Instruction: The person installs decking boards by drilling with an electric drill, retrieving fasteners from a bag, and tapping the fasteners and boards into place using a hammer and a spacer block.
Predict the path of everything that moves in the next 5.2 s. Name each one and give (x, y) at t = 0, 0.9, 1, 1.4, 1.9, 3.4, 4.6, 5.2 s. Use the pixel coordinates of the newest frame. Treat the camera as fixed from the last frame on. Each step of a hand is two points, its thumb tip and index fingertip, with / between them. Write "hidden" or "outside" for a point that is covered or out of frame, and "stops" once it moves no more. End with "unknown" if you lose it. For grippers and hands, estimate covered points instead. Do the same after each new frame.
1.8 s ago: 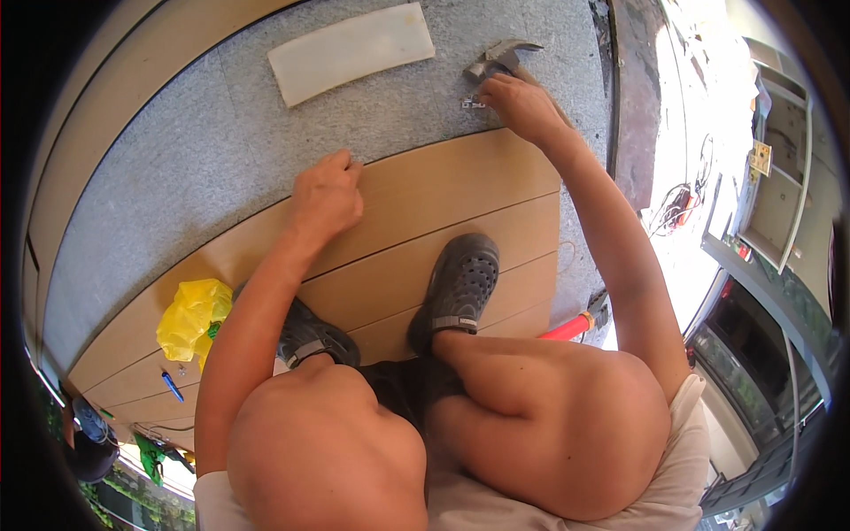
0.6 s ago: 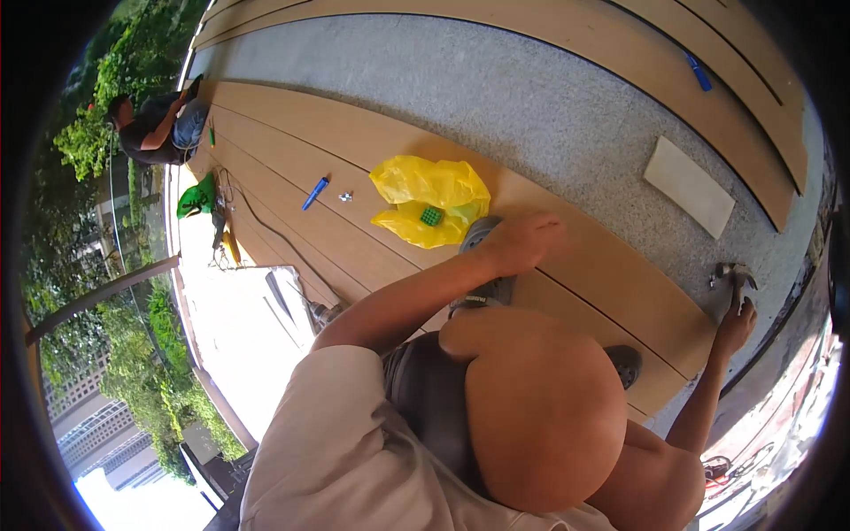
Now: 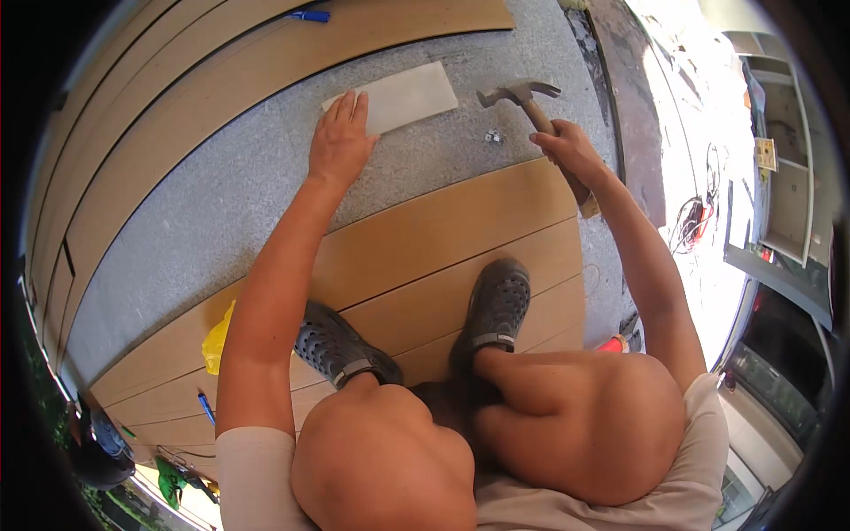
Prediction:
claw hammer with wooden handle: (542, 126) (555, 204) (556, 208) (546, 209) (580, 213) (588, 165) (594, 137) (594, 137)
white rectangular spacer block: (396, 100) (438, 185) (444, 185) (436, 189) (437, 188) (377, 142) (353, 133) (353, 133)
small metal decking clip: (493, 137) (493, 137) (493, 137) (493, 137) (493, 137) (493, 137) (479, 168) (472, 176)
left hand: (371, 132)/(363, 95) (410, 195)/(421, 180) (412, 196)/(427, 182) (409, 203)/(426, 184) (411, 199)/(425, 180) (350, 156)/(352, 124) (390, 231)/(389, 210) (395, 231)/(389, 212)
right hand: (538, 143)/(548, 148) (542, 224)/(544, 219) (540, 226)/(541, 220) (542, 230)/(543, 212) (548, 225)/(545, 221) (582, 161)/(577, 168) (491, 161)/(484, 157) (487, 176)/(477, 176)

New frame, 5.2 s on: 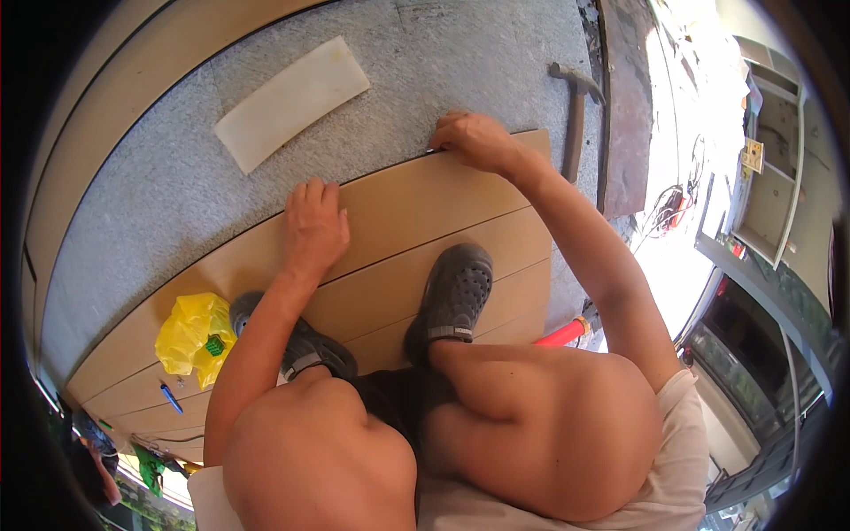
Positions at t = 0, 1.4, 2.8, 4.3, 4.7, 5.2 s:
small metal decking clip: (434, 149) (466, 142) hidden hidden hidden hidden
green bag: (149, 467) (149, 467) (149, 467) (149, 467) (155, 472) (151, 485)
left hand: (343, 213)/(336, 192) (309, 229)/(300, 215) (246, 371)/(242, 366) (200, 423)/(198, 427) (202, 419)/(200, 422) (202, 430)/(201, 428)
right hand: (451, 150)/(440, 149) (488, 128)/(481, 121) outside (157, 469)/(153, 465) (160, 471)/(153, 476) (140, 486)/(133, 481)

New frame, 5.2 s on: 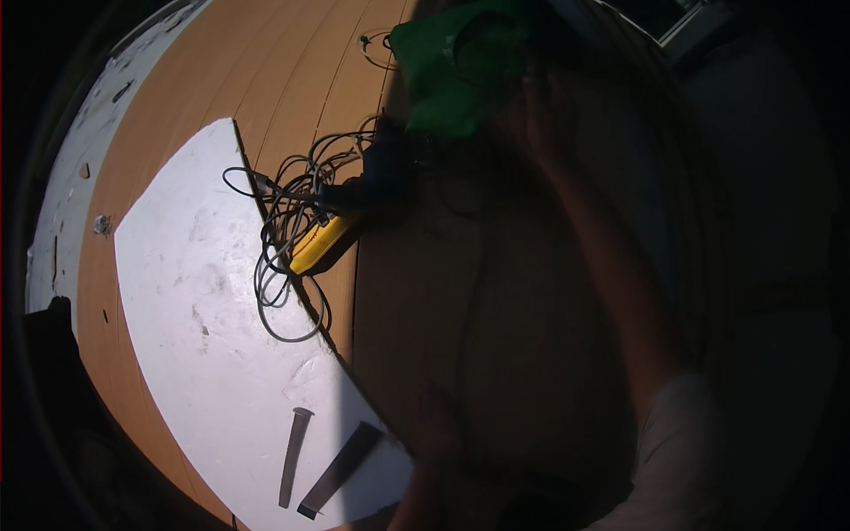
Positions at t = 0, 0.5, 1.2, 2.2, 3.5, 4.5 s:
green bag: (458, 69) (580, 276) (561, 287) (562, 280) (599, 301) (599, 301)
dark blue corded electric drill: (381, 170) (381, 170) (381, 170) (381, 170) (566, 335) outside
left hand: (455, 412)/(445, 389) (447, 404)/(434, 380) (448, 404)/(437, 379) (446, 404)/(434, 380) (459, 398)/(443, 379) (528, 441)/(510, 427)
right hand: (526, 86)/(536, 80) (650, 336)/(657, 314) (543, 320)/(540, 313) (561, 266)/(562, 259) (541, 375)/(510, 364) outside

